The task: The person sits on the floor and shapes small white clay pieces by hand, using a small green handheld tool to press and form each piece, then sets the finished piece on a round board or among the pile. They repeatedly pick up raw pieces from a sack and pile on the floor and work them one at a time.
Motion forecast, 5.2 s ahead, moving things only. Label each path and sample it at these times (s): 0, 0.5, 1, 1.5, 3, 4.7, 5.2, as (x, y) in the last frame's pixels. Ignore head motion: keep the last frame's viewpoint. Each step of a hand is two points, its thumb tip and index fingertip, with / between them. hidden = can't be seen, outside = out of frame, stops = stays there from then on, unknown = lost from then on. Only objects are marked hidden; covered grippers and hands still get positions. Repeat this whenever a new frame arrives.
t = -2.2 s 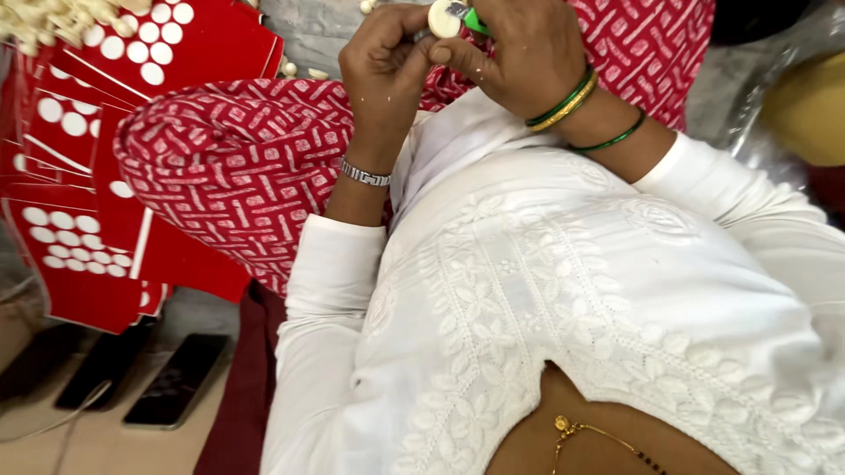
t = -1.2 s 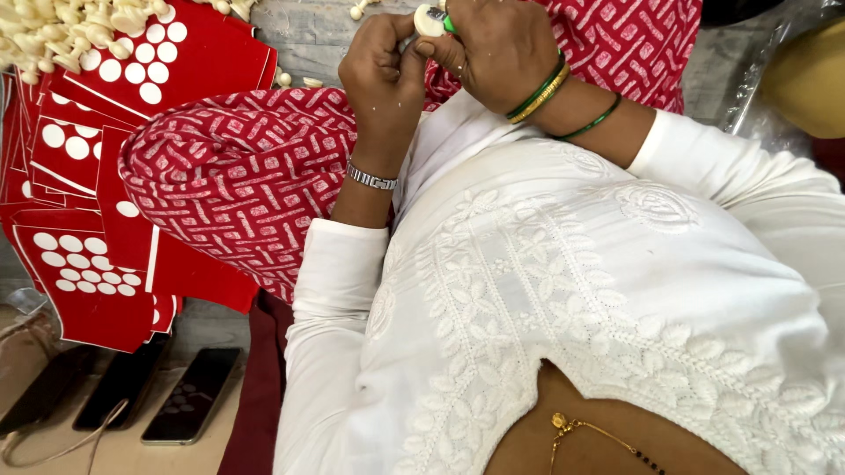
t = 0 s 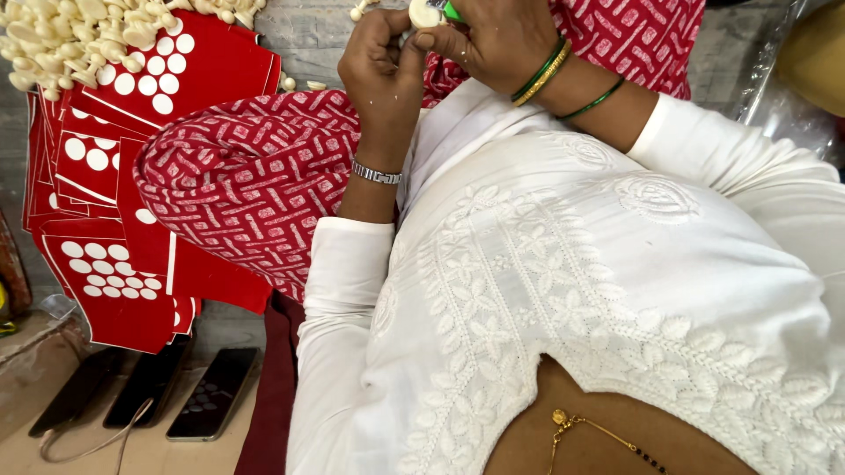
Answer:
green handheld cutter: (450, 11) (446, 26) (495, 4) (483, 2) (464, 23) hidden hidden
cream chess-like piece: (425, 12) (425, 16) (435, 15) (433, 6) (442, 27) hidden hidden
left hand: (424, 26)/(417, 21) (422, 30)/(418, 26) (429, 34)/(435, 13) (420, 20)/(427, 4) (428, 41)/(438, 29) outside (268, 4)/outside
right hand: (425, 44)/(462, 25) (425, 43)/(458, 37) (445, 20)/(450, 23) (447, 30)/(457, 9) (442, 58)/(473, 26) unknown

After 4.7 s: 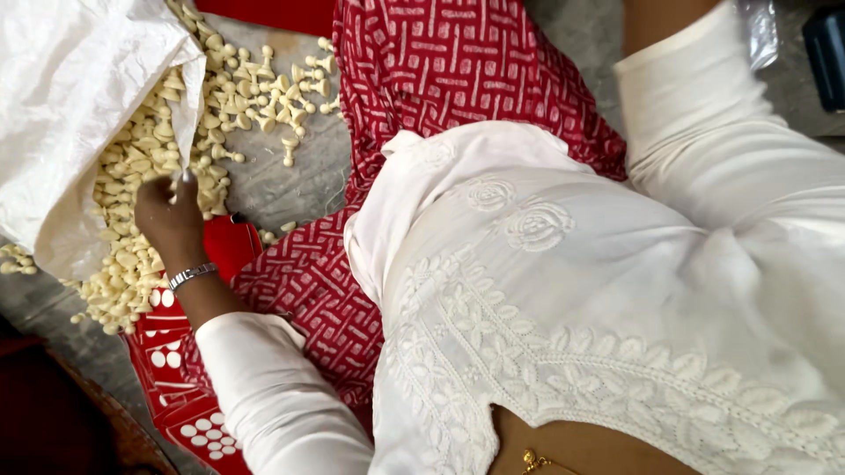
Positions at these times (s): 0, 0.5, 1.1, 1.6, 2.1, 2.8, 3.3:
green handheld cutter: hidden hidden (350, 108) (329, 96) (326, 122) (323, 129) (331, 128)
cream chess-like piece: hidden hidden (329, 166) (300, 138) stops
left hand: (198, 171)/(173, 173) (235, 180)/(230, 178) (333, 180)/(306, 171) (310, 150)/(300, 136) (310, 154)/(305, 139) (304, 150)/(292, 141) (306, 151)/(294, 142)

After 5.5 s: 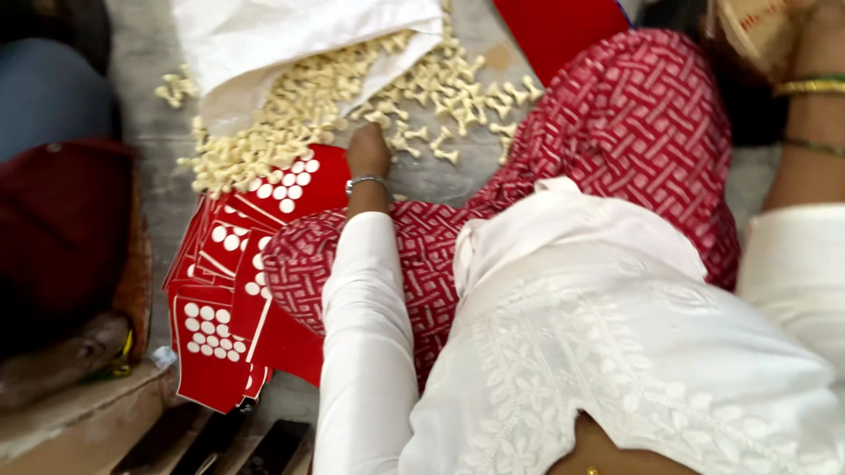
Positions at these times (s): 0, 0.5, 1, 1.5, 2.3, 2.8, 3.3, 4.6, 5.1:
green handheld cutter: hidden (582, 83) (511, 94) (500, 98) (507, 89) (515, 97) (512, 94) (477, 140) (471, 147)
cream chess-like piece: hidden hidden (483, 127) (479, 132) (479, 118) (487, 125) (484, 121) (462, 139) (455, 144)
left hand: (376, 127)/(380, 130) (445, 133)/(438, 124) (476, 140)/(476, 124) (474, 146)/(473, 132) (477, 132)/(476, 116) (479, 138)/(482, 121) (478, 134)/(481, 117) (456, 152)/(460, 143) (445, 158)/(451, 147)
right hand: (765, 14)/(775, 6) (541, 99)/(539, 86) (473, 119)/(477, 117) (473, 128)/(470, 123) (480, 118)/(481, 112) (489, 122)/(489, 117) (486, 114)/(485, 114) (461, 159)/(479, 137) (452, 161)/(491, 156)

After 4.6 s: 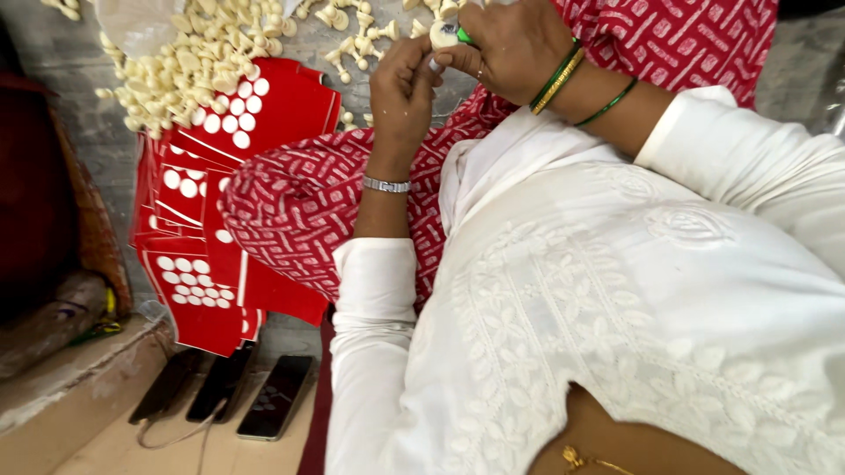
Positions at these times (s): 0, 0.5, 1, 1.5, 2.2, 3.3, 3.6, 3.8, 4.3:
green handheld cutter: (463, 34) (456, 45) (450, 38) (450, 45) (458, 32) (451, 40) (460, 48) (440, 62) (447, 61)
cream chess-like piece: (445, 34) (436, 41) (426, 39) (427, 43) (442, 35) (431, 39) (424, 49) (419, 57) (423, 56)
left hand: (438, 54)/(442, 41) (425, 62)/(432, 46) (420, 59)/(425, 48) (423, 63)/(427, 61) (439, 58)/(435, 33) (425, 64)/(426, 47) (428, 67)/(428, 43) (412, 82)/(412, 62) (418, 72)/(421, 61)
right hand: (445, 64)/(466, 30) (434, 66)/(480, 54) (427, 66)/(470, 50) (428, 70)/(469, 47) (440, 47)/(458, 37) (435, 54)/(450, 59) (451, 66)/(429, 59) (424, 77)/(457, 76) (426, 76)/(462, 70)

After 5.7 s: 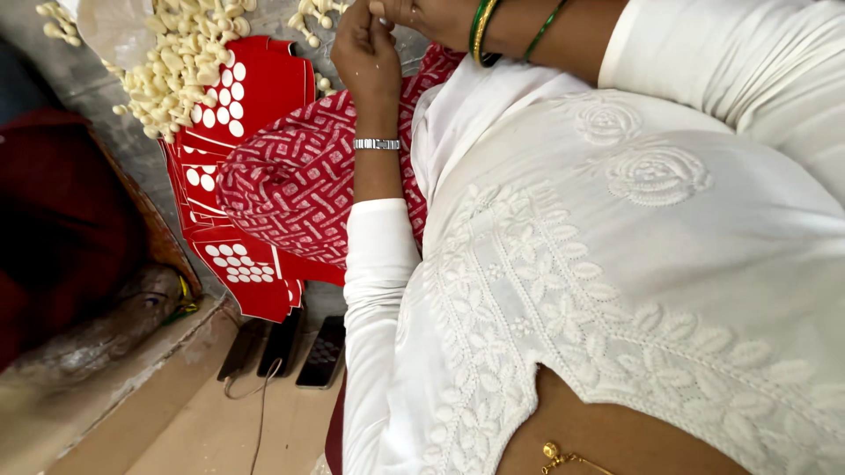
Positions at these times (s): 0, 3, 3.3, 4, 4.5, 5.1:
left hand: (379, 11)/(381, 4) outside outside outside outside outside

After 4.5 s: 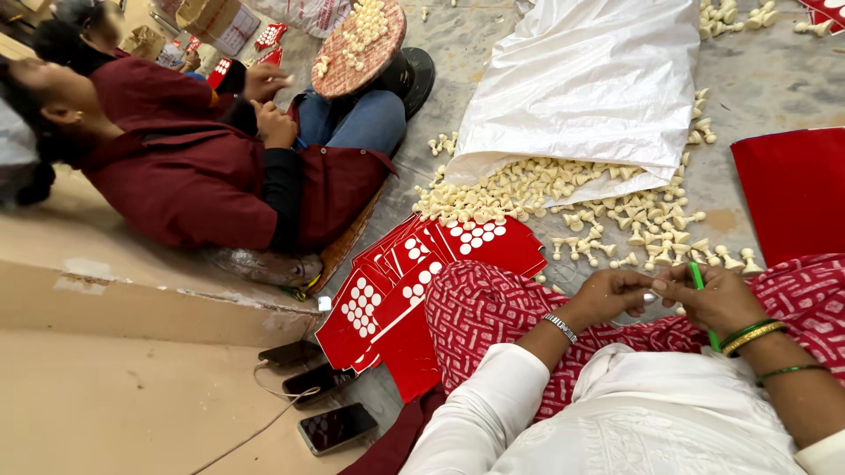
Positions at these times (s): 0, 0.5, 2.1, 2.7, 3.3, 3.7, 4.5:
green handheld cutter: (697, 280) (670, 284) (727, 263) (708, 250) (688, 236) (675, 265) (701, 245)
cream chess-like piece: (656, 286) (636, 279) hidden hidden hidden hidden hidden
left hand: (655, 292)/(662, 284) (626, 291)/(636, 283) (597, 260)/(596, 250) (583, 254)/(583, 234) (576, 254)/(576, 254) (604, 255)/(593, 256) (604, 325)/(584, 316)
right hand: (662, 285)/(662, 285) (659, 287)/(673, 296) (718, 266)/(724, 257) unknown

